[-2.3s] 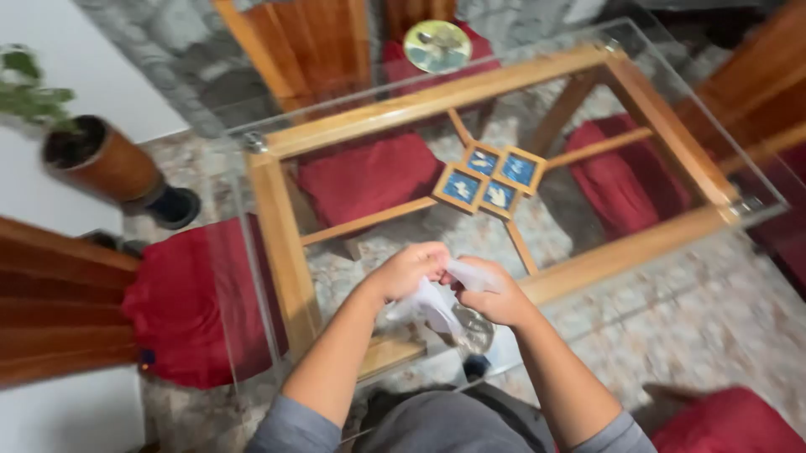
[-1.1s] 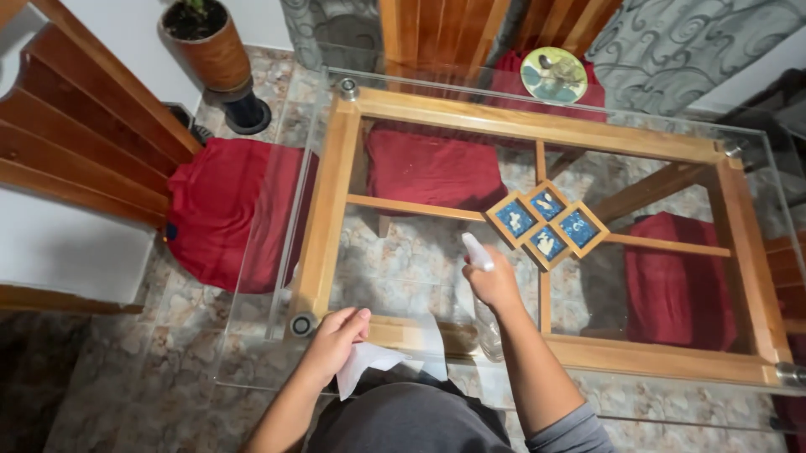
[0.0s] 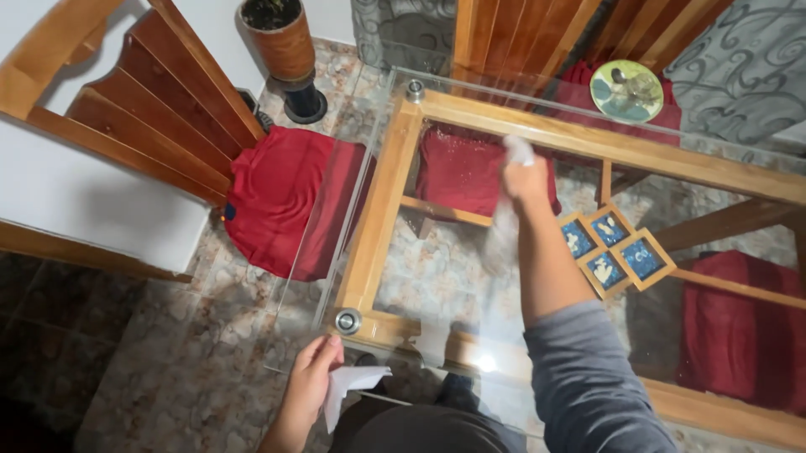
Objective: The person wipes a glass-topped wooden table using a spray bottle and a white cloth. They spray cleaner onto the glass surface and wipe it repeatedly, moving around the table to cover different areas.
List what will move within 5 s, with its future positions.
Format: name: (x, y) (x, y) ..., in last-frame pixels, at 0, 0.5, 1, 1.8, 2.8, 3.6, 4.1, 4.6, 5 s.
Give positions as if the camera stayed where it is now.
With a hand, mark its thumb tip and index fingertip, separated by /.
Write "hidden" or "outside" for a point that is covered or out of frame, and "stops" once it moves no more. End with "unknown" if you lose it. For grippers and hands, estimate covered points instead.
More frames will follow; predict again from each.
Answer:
clear spray bottle with white trigger: (509, 208) (460, 280) (402, 337) (463, 321) (571, 363) (687, 367) (748, 399) outside outside
white cloth: (349, 386) (286, 280) (184, 383) (236, 392) (415, 434) (498, 423) outside outside outside
left hand: (333, 341)/(341, 357) (247, 273)/(280, 278) (139, 418)/(182, 384) (197, 406)/(234, 395) outside/(410, 440) (470, 443)/(490, 428) outside outside outside
right hand: (515, 157)/(508, 141) (434, 260)/(433, 252) (395, 335)/(372, 323) (452, 322)/(443, 302) (559, 361)/(540, 332) (673, 362)/(652, 341) (754, 409)/(728, 384) outside/(803, 430) outside

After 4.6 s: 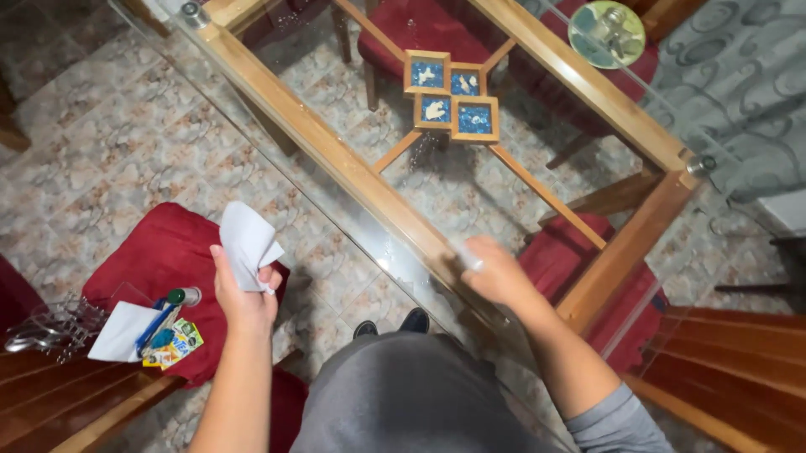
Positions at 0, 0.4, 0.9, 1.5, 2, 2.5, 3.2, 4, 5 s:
clear spray bottle with white trigger: (471, 277) (562, 352) (641, 408) (776, 401) (672, 315) (644, 217) (611, 174) (525, 63) (492, 77)
white cloth: (248, 245) (305, 270) (422, 319) (527, 358) (460, 334) (352, 220) (327, 164) (310, 104) (287, 113)
left hand: (205, 239)/(238, 249) (272, 261)/(294, 273) (392, 311)/(410, 322) (509, 365)/(514, 351) (431, 332)/(451, 328) (320, 210)/(340, 213) (299, 150)/(315, 159) (279, 87)/(301, 98) (253, 102)/(271, 108)
right hand: (465, 276)/(461, 247) (539, 317)/(546, 295) (623, 403)/(622, 392) (789, 365)/(788, 336) (670, 277)/(665, 249) (658, 177)/(661, 166) (626, 131)/(629, 141) (533, 16)/(540, 5) (489, 51)/(487, 38)

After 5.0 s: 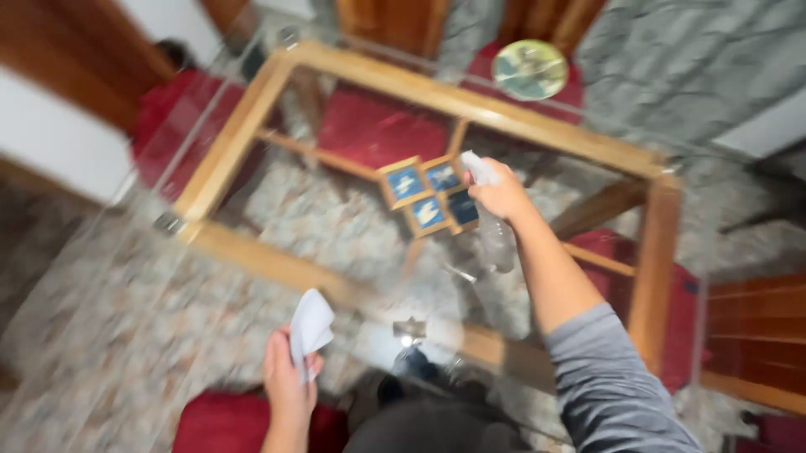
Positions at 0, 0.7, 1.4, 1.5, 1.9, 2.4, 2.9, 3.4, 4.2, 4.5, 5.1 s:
clear spray bottle with white trigger: (489, 214) (549, 317) (619, 417) (634, 432) (643, 430) (644, 428) (649, 442) (651, 452) (632, 405) (609, 399) (619, 415)
white cloth: (311, 328) (341, 373) outside outside outside outside outside outside outside outside outside
left hand: (277, 336)/(295, 331) (310, 374)/(327, 370) outside outside outside/(686, 450) outside outside outside outside/(567, 448) (635, 417)/(624, 422) (639, 425)/(640, 429)
right hand: (476, 193)/(469, 181) (539, 308)/(532, 282) outside outside outside outside outside outside (645, 396)/(639, 386) (645, 440)/(631, 393) (646, 451)/(653, 419)

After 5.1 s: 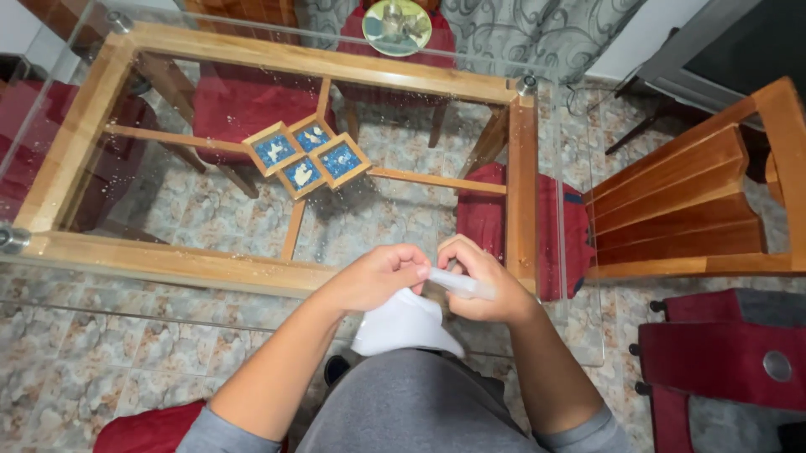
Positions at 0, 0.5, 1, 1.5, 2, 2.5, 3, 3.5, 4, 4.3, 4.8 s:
clear spray bottle with white trigger: (458, 289) (455, 286) (457, 285) (474, 268) (514, 274) (524, 282) stops
white cloth: (404, 326) (418, 314) (414, 313) (380, 335) (354, 326) (326, 296) (204, 276) (172, 208) (69, 182) outside outside
left hand: (423, 273)/(427, 277) (426, 282)/(431, 268) (427, 279)/(432, 263) (388, 301)/(376, 293) (336, 296)/(332, 290) (310, 305)/(292, 283) (186, 283)/(173, 269) (156, 224)/(164, 216) (27, 195)/(44, 201) outside outside
right hand: (446, 297)/(443, 268) (442, 295)/(432, 276) (440, 294)/(432, 281) (464, 251)/(461, 231) (514, 261)/(536, 235) (444, 328)/(446, 322) (237, 259)/(233, 257) (189, 213)/(183, 210) (98, 194)/(103, 195) outside/(7, 161) outside

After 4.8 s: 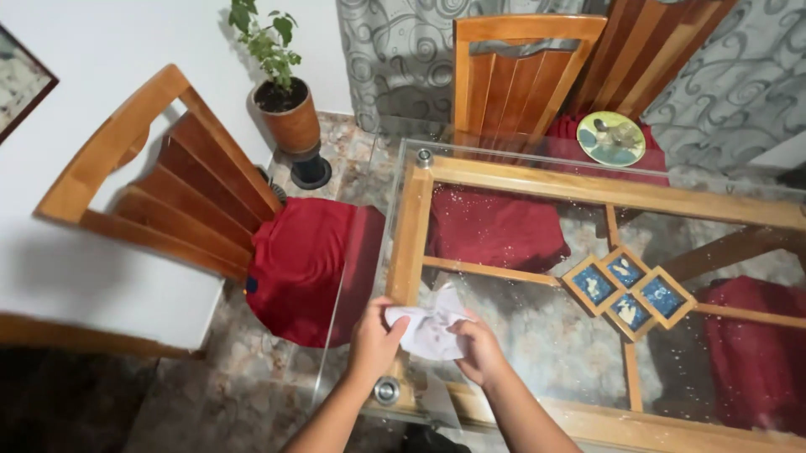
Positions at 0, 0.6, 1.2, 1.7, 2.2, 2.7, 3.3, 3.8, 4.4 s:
white cloth: (431, 326) (356, 294) (327, 275) (331, 263) (375, 210) (391, 254) (411, 198) (390, 176) (488, 211)
left hand: (402, 323)/(392, 304) (328, 259)/(347, 264) (318, 239)/(322, 245) (317, 200)/(320, 205) (313, 191)/(317, 188) (337, 183)/(337, 174) (345, 173)/(345, 177) (346, 187)/(345, 192) (341, 195)/(345, 199)
right hand: (458, 333)/(449, 314) (371, 292)/(380, 285) (348, 292)/(353, 304) (401, 318)/(398, 315) (323, 204)/(331, 216) (378, 245)/(422, 249) (389, 208)/(401, 190) (377, 186)/(385, 178) (470, 221)/(471, 205)

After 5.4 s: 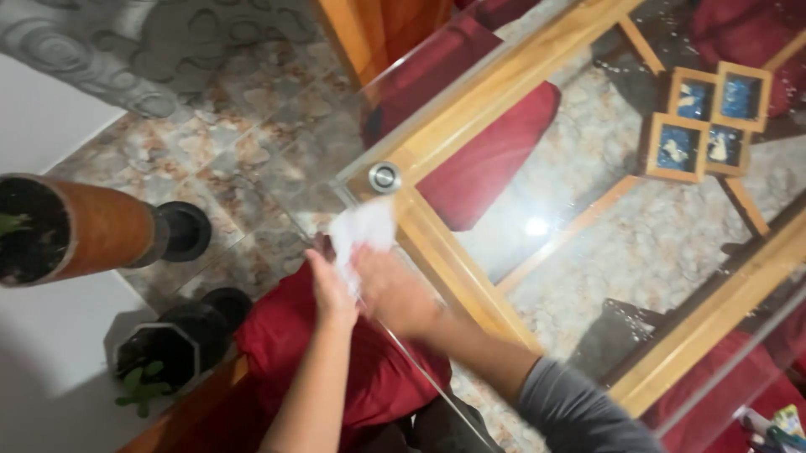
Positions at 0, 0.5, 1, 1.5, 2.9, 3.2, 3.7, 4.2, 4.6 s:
white cloth: (363, 237) (535, 161) (599, 166) (509, 191) (616, 195) (443, 265) (456, 262) (490, 236) (636, 295)
left hand: (304, 248)/(318, 232) (314, 241)/(334, 229) (317, 235)/(334, 226) (309, 221)/(331, 209) (354, 234)/(364, 230) (363, 241)/(374, 236) (389, 254)/(400, 251) (418, 268)/(432, 263) (423, 283)/(424, 283)
right hand: (355, 307)/(363, 291) (500, 185)/(521, 162) (546, 171)/(589, 154) (483, 237)/(478, 247) (559, 205)/(578, 191) (436, 311)/(450, 285) (418, 314)/(445, 277) (437, 289)/(470, 249) (572, 274)/(593, 271)

